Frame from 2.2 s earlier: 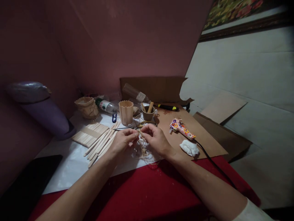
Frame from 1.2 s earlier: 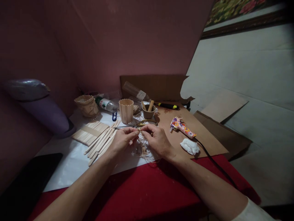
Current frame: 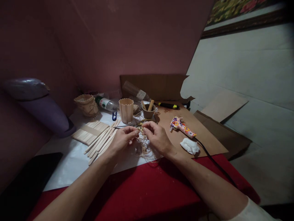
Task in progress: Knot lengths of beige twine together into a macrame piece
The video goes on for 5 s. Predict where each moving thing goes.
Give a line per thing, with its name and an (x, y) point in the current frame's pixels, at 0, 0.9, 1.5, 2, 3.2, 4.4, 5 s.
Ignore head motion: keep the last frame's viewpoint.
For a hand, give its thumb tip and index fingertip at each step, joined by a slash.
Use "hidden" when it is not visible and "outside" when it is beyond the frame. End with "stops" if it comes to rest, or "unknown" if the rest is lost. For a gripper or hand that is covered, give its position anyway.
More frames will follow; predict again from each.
right hand: (144, 129)/(142, 129) (142, 131)/(139, 133) (145, 125)/(141, 129) (140, 131)/(142, 132) (140, 134)/(142, 137) (141, 128)/(143, 136) (142, 135)/(144, 135)

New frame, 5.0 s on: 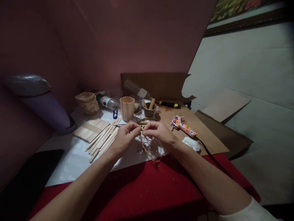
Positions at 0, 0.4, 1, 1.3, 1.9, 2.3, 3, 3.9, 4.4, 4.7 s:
beige twine strands: (143, 139) (144, 139) (144, 140) (144, 138) (142, 122) (142, 125) (141, 137) (140, 135) (141, 129) (142, 135)
left hand: (142, 128)/(142, 132) (143, 128)/(141, 132) (146, 130)/(143, 133) (144, 130)/(140, 133) (131, 122)/(128, 125) (130, 121)/(128, 123) (141, 127)/(140, 129) (137, 125)/(135, 127) (128, 119)/(123, 122) (139, 125)/(136, 129)
right hand: (143, 133)/(145, 133) (143, 133)/(144, 133) (145, 132)/(146, 133) (145, 129)/(147, 132) (189, 95)/(179, 103) (181, 99)/(176, 103) (140, 132)/(142, 134) (143, 135)/(146, 133) (159, 127)/(154, 120) (142, 125)/(141, 129)

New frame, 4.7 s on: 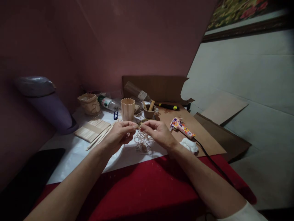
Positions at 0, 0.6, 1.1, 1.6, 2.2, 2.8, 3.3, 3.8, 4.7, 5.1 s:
left hand: (139, 126)/(136, 129) (141, 127)/(140, 129) (141, 126)/(139, 128) (141, 127)/(139, 130) (140, 128)/(138, 130) (141, 128)/(138, 131) (141, 128)/(139, 129) (141, 129)/(139, 130) (141, 130)/(140, 131) (141, 129)/(143, 131)

